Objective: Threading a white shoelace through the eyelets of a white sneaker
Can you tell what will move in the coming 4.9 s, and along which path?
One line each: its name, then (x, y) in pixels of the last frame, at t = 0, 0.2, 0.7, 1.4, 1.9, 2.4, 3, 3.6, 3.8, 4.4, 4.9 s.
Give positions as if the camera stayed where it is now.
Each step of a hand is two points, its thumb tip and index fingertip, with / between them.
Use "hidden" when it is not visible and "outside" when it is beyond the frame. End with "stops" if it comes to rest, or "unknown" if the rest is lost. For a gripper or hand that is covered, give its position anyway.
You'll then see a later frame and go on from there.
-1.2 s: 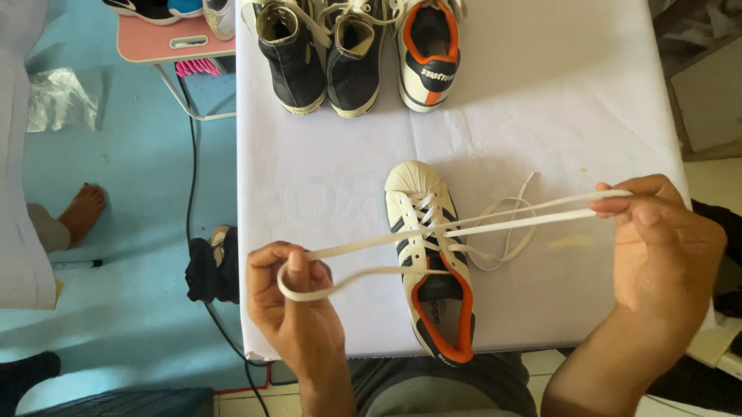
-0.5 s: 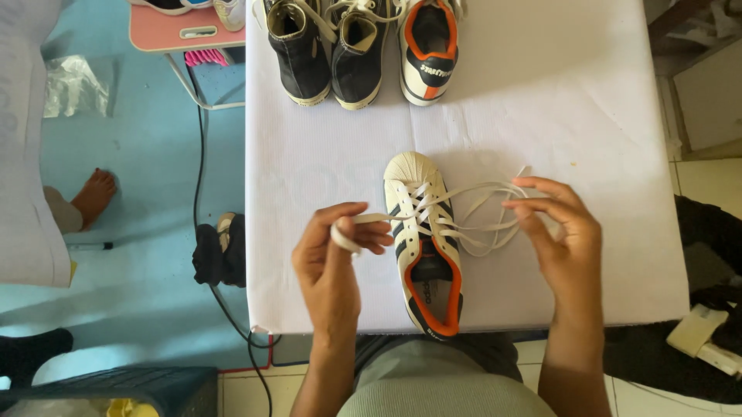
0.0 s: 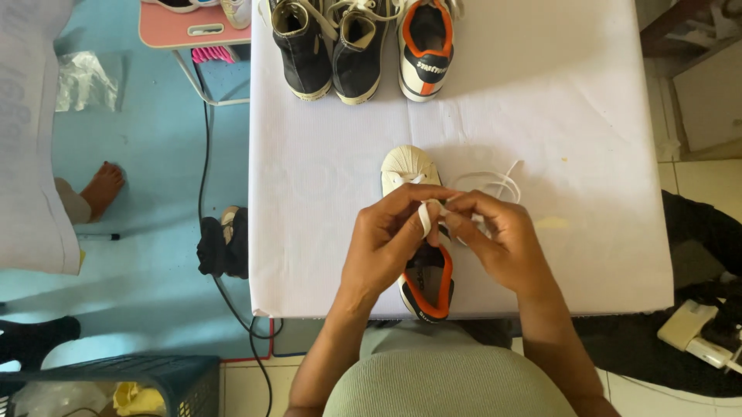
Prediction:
white shoelace: (434, 210) (453, 204) (442, 213) (431, 211) (434, 205) (427, 202) (449, 216) (446, 226) (444, 228) stops
left hand: (438, 209)/(451, 192) (413, 214)/(422, 188) (421, 226)/(426, 207) (419, 221)/(421, 212) (436, 241)/(434, 197) (421, 207)/(424, 198) (416, 242)/(393, 218) (401, 229)/(397, 221) stops
right hand: (449, 215)/(443, 217) (484, 198)/(475, 200) (458, 210)/(455, 172) (444, 207)/(438, 209) (447, 203)/(450, 206) (430, 209)/(433, 199) (438, 217)/(441, 218) (423, 225)/(426, 227) (417, 228)/(418, 222) (415, 227)/(416, 221) (411, 230)/(414, 225)

